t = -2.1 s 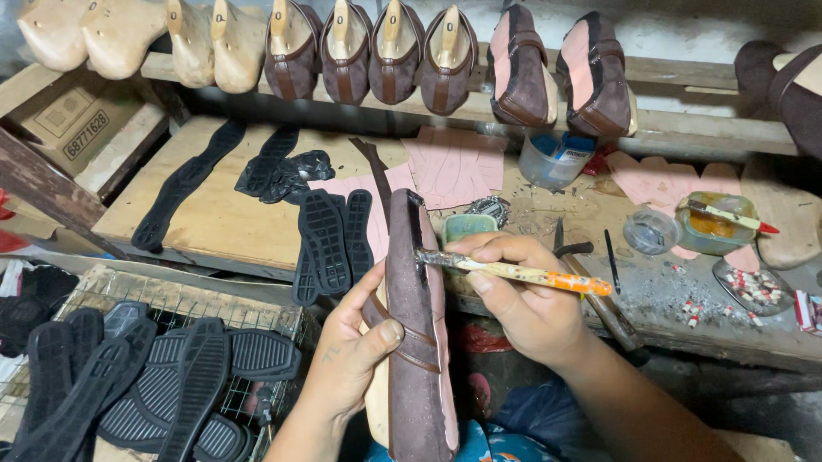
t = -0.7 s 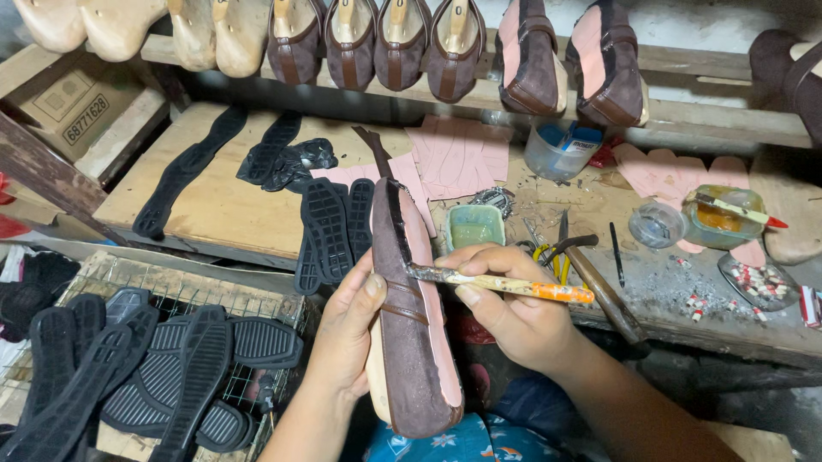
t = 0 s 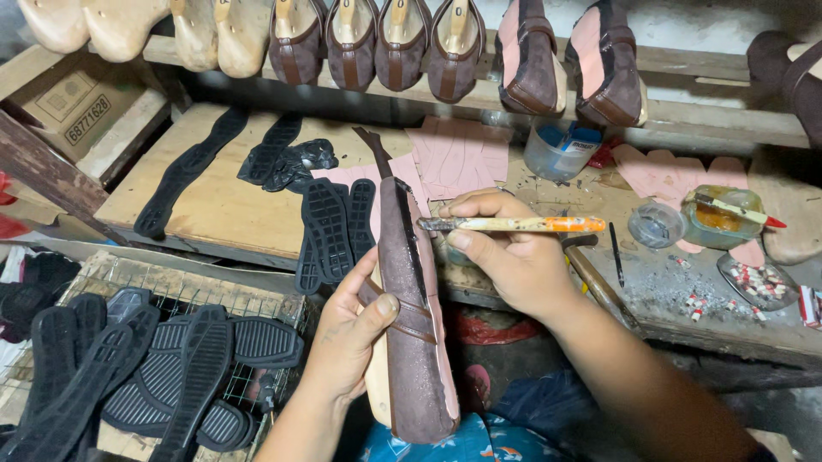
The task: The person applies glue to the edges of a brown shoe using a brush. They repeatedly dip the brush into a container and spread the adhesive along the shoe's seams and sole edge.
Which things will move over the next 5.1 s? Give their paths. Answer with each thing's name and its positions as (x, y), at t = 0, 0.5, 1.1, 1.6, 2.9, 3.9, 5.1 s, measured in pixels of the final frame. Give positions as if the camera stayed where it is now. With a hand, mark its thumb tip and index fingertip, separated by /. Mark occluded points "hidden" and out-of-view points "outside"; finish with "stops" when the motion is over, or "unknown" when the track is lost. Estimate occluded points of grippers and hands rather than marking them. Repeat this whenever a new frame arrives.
brown suede shoe on a wooden last: (412, 312) (411, 313) (402, 305) (401, 301) (405, 300) (388, 273) (407, 304)
glue brush with orange-tipped handle: (511, 225) (498, 238) (480, 240) (478, 246) (497, 256) (508, 268) (524, 322)
left hand: (392, 300)/(389, 250) (391, 294)/(389, 250) (373, 279)/(378, 244) (365, 270)/(378, 240) (375, 281)/(381, 237) (391, 311)/(361, 228) (372, 286)/(382, 244)
right hand: (459, 239)/(459, 215) (452, 248)/(447, 233) (437, 253)/(429, 240) (436, 261)/(426, 248) (450, 276)/(444, 266) (463, 292)/(455, 277) (464, 327)/(459, 310)

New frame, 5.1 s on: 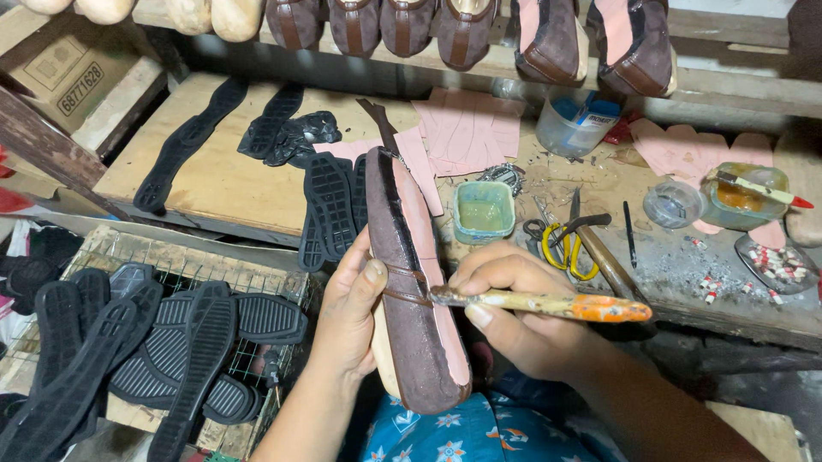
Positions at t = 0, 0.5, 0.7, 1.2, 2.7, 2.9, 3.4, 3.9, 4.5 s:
brown suede shoe on a wooden last: (414, 282) (414, 282) (415, 283) (415, 283) (380, 262) (383, 258) (434, 268) (434, 264) (430, 260)
glue brush with orange-tipped handle: (537, 303) (528, 297) (525, 304) (530, 285) (509, 195) (535, 194) (524, 228) (547, 255) (546, 293)
left hand: (377, 264)/(387, 220) (377, 259)/(391, 219) (376, 253)/(396, 217) (384, 259)/(391, 219) (340, 276)/(378, 257) (335, 271)/(389, 254) (401, 262)/(420, 258) (408, 270)/(414, 244) (405, 265)/(403, 239)
right hand: (473, 308)/(468, 290) (469, 302)/(462, 284) (466, 307)/(461, 289) (473, 306)/(466, 295) (496, 199)/(505, 196) (518, 203)/(520, 205) (510, 248)/(502, 232) (502, 278)/(506, 249) (494, 296)/(506, 269)

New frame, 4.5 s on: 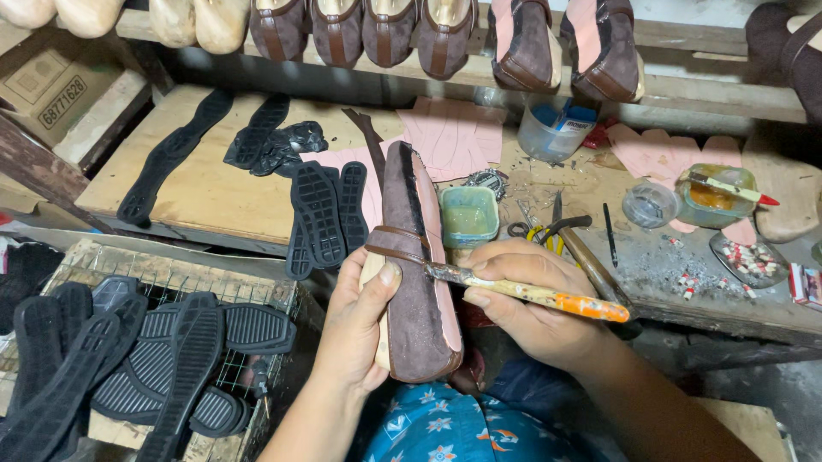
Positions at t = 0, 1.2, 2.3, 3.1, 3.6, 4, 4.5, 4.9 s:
brown suede shoe on a wooden last: (415, 264) (407, 243) (408, 245) (411, 249) (407, 246) (404, 247) stops
glue brush with orange-tipped handle: (525, 291) (517, 304) (525, 327) (523, 341) (528, 322) (526, 333) (523, 341) (551, 335)
left hand: (390, 269)/(389, 244) (391, 262)/(373, 227) (391, 262)/(378, 229) (392, 263)/(385, 231) (387, 257)/(380, 229) (380, 252)/(379, 230) (378, 254)/(388, 241) (378, 252)/(379, 238)
right hand: (476, 296)/(487, 270) (468, 302)/(483, 274) (473, 325)/(491, 294) (478, 330)/(489, 304) (479, 326)/(490, 298) (478, 340)/(486, 311) (479, 339)/(487, 315) (499, 337)/(504, 310)

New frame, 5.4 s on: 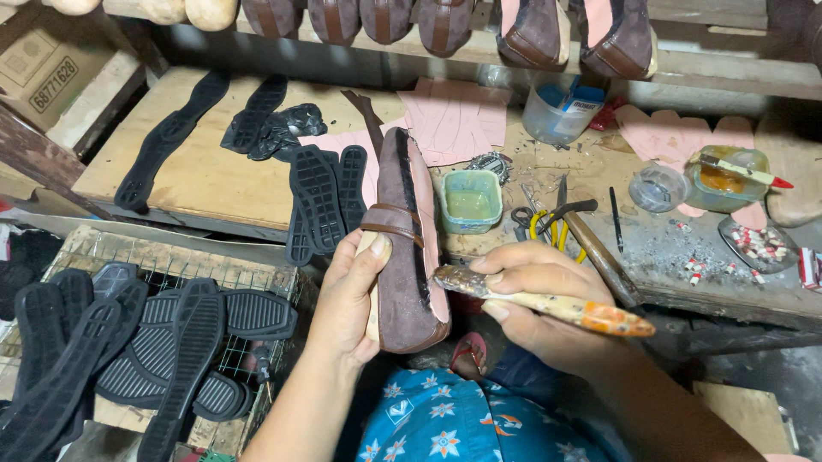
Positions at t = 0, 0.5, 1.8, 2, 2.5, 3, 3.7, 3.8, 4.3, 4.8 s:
brown suede shoe on a wooden last: (406, 241) (411, 244) (405, 244) (405, 244) (412, 256) (415, 258) stops
glue brush with orange-tipped handle: (541, 302) (542, 312) (537, 315) (539, 317) (545, 320) (541, 317) (536, 331) (537, 333) (543, 330) (550, 335)
left hand: (378, 241)/(386, 226) (380, 240)/(403, 227) (385, 246)/(385, 224) (383, 244)/(388, 230) (388, 244)/(414, 247) (390, 244)/(420, 245) (389, 242)/(420, 240) (391, 243)/(422, 243) (392, 246)/(424, 245) (392, 245)/(425, 230)
right hand: (497, 310)/(497, 287) (496, 307)/(503, 295) (489, 323)/(490, 304) (489, 324)/(491, 306) (498, 331)/(498, 314) (490, 320)/(496, 304) (478, 330)/(492, 314) (483, 332)/(494, 319) (487, 331)/(499, 317) (516, 330)/(507, 326)

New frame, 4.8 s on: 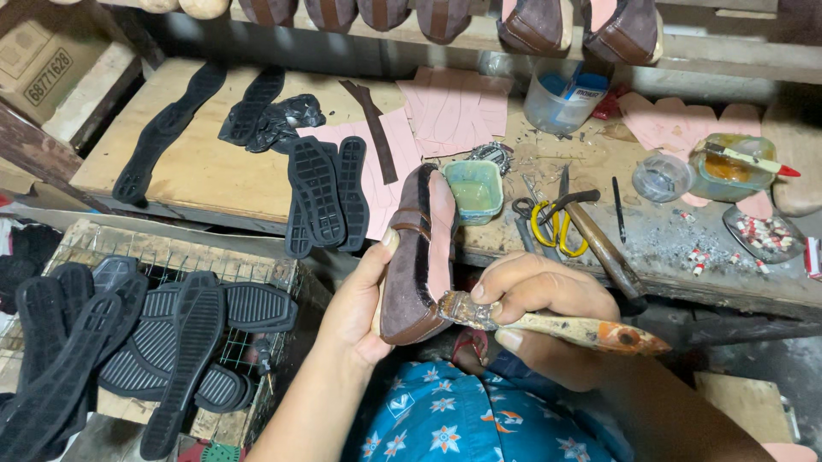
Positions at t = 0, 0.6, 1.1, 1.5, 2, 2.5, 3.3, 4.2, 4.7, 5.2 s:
brown suede shoe on a wooden last: (417, 255) (420, 248) (421, 248) (418, 243) (422, 248) (421, 249) (408, 280) (368, 243) (363, 248) (369, 265)
glue brush with orange-tipped handle: (551, 325) (562, 317) (554, 314) (556, 318) (557, 296) (562, 294) (612, 210) (498, 219) (518, 157) (482, 170)
left hand: (391, 236)/(425, 221) (395, 244)/(405, 234) (403, 249)/(404, 230) (402, 257)/(396, 227) (410, 270)/(400, 226) (411, 271)/(399, 226) (347, 282)/(407, 255) (337, 286)/(356, 215) (319, 269)/(359, 223) (347, 286)/(352, 230)
right hand: (516, 321)/(507, 316) (514, 344)/(513, 326) (503, 339)/(500, 321) (506, 342)/(503, 326) (502, 314)/(502, 297) (501, 293)/(514, 274) (571, 213)/(581, 165) (480, 254)/(480, 188) (503, 163)/(499, 161) (468, 184)/(480, 175)

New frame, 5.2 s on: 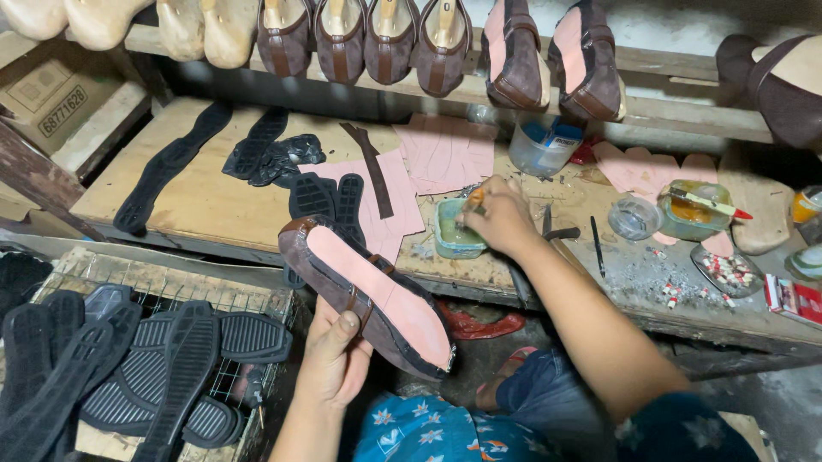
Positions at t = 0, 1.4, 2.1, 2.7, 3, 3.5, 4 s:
brown suede shoe on a wooden last: (367, 295) (400, 295) stops
glue brush with orange-tipped handle: (471, 208) (524, 307) (531, 311) (532, 324) (533, 325) (525, 324) (511, 329)
left hand: (348, 314)/(351, 263) (426, 338)/(381, 260) (426, 339)/(376, 261) (429, 343)/(381, 266) (428, 342)/(380, 266) stops
right hand: (459, 221)/(469, 213) (482, 306)/(499, 274) (490, 309)/(502, 279) (488, 314)/(513, 287) (486, 316)/(511, 286) (481, 321)/(499, 289) (474, 325)/(496, 294)

